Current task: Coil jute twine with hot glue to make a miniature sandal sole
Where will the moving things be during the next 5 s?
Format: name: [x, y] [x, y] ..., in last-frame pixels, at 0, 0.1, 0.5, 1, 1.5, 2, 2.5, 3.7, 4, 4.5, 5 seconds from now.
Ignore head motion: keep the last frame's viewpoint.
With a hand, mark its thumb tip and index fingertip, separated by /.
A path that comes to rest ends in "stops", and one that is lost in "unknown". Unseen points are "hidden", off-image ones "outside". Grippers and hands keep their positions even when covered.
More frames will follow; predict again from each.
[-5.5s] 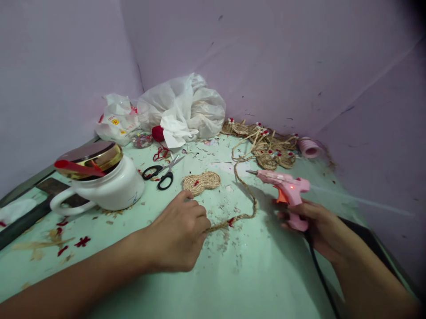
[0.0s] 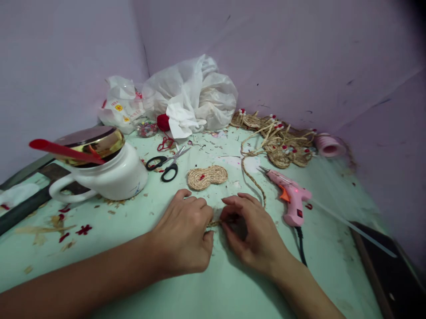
braided jute twine: [261, 193] [263, 196] [264, 198] [266, 200] [266, 200] [260, 193] [259, 194] [251, 210] [264, 192] [263, 191] [251, 209]
left hand: [208, 231]/[208, 229] [207, 229]/[207, 229] [205, 227]/[206, 230] [205, 226]/[205, 229] [204, 227]/[205, 229] [205, 226]/[206, 228] [214, 228]/[218, 225] [227, 224]/[219, 229] [224, 236]/[221, 241] [223, 239]/[220, 245] [218, 231]/[215, 234]
right hand: [229, 223]/[222, 204] [229, 224]/[223, 204] [228, 227]/[220, 204] [225, 226]/[215, 206] [225, 225]/[216, 205] [231, 228]/[229, 193] [228, 225]/[226, 196] [258, 209]/[255, 195] [240, 237]/[227, 225] [241, 235]/[230, 241] [286, 199]/[279, 199]

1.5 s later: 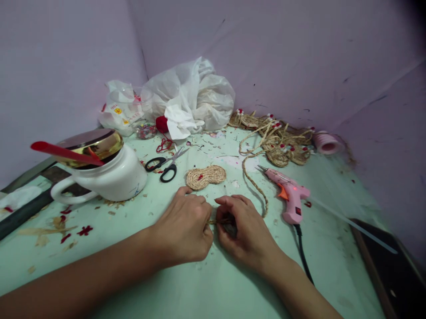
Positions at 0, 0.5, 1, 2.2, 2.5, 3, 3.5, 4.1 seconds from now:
braided jute twine: [263, 198] [258, 192] [256, 192] [248, 208] [260, 191] [259, 189] [248, 207] [245, 206]
left hand: [202, 226]/[204, 229] [203, 225]/[204, 227] [212, 227]/[216, 224] [224, 222]/[217, 228] [221, 234]/[219, 239] [221, 238]/[218, 243] [216, 229]/[213, 233] [209, 230]/[212, 235]
right hand: [224, 224]/[214, 204] [230, 227]/[226, 192] [227, 224]/[223, 195] [255, 207]/[252, 193] [237, 235]/[224, 223] [238, 233]/[228, 239] [283, 197]/[276, 197] [286, 203]/[292, 212]

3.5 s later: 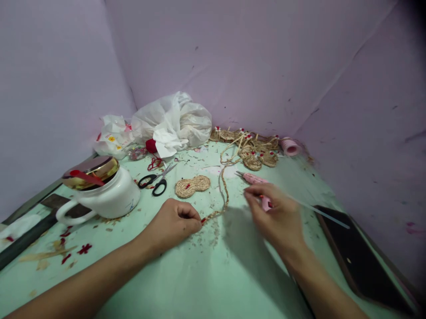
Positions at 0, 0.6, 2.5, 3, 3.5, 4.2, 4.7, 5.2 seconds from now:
pink hot glue gun: [260, 183] [261, 189] hidden hidden [252, 232] [257, 232] [254, 234] [253, 235]
left hand: [200, 227]/[200, 232] [196, 231]/[200, 235] [200, 218]/[198, 224] [200, 219]/[199, 224] [201, 219]/[199, 224] [200, 218]/[198, 224] [199, 222]/[198, 227] [200, 222]/[198, 225]
right hand: [249, 194]/[246, 195] [261, 201]/[266, 207] unknown

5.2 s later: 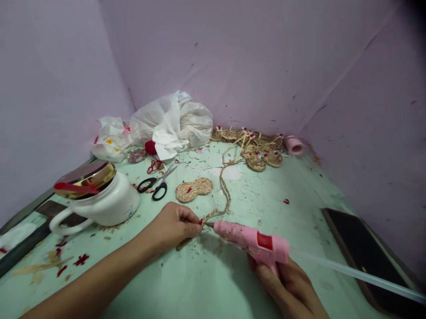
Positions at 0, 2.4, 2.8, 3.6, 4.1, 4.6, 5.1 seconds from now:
pink hot glue gun: [260, 243] hidden [281, 255] [282, 258] [275, 254] [274, 250] [281, 256]
left hand: [203, 230]/[201, 232] [216, 214]/[215, 216] [215, 217]/[217, 219] stops

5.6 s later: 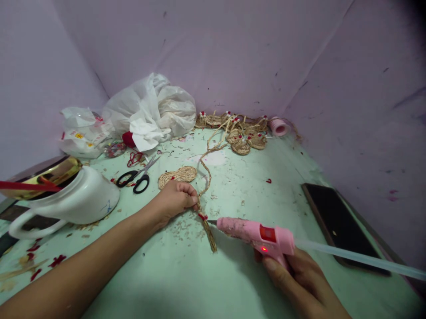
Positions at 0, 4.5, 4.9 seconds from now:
pink hot glue gun: [262, 237] hidden [259, 175]

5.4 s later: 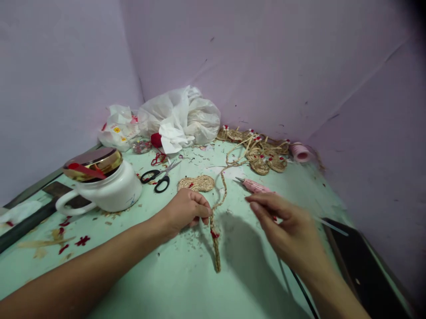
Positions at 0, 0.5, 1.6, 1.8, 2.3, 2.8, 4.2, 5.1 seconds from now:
braided jute twine: [220, 203] [219, 223] [225, 217] [223, 216] [214, 218] [218, 226] [218, 207] [206, 227]
left hand: [211, 213]/[210, 216] [216, 228]/[214, 230] [209, 231]/[214, 231] [209, 221]/[212, 222] [214, 210]/[212, 210] [219, 219]/[218, 212] [185, 220]/[186, 222] [189, 235]/[189, 236]
right hand: [254, 206]/[247, 202] [232, 223]/[216, 208] [234, 214]/[227, 216] [235, 218]/[229, 220] [226, 229]/[215, 228] [227, 226]/[217, 225] [261, 206]/[266, 205] [216, 223]/[208, 227]

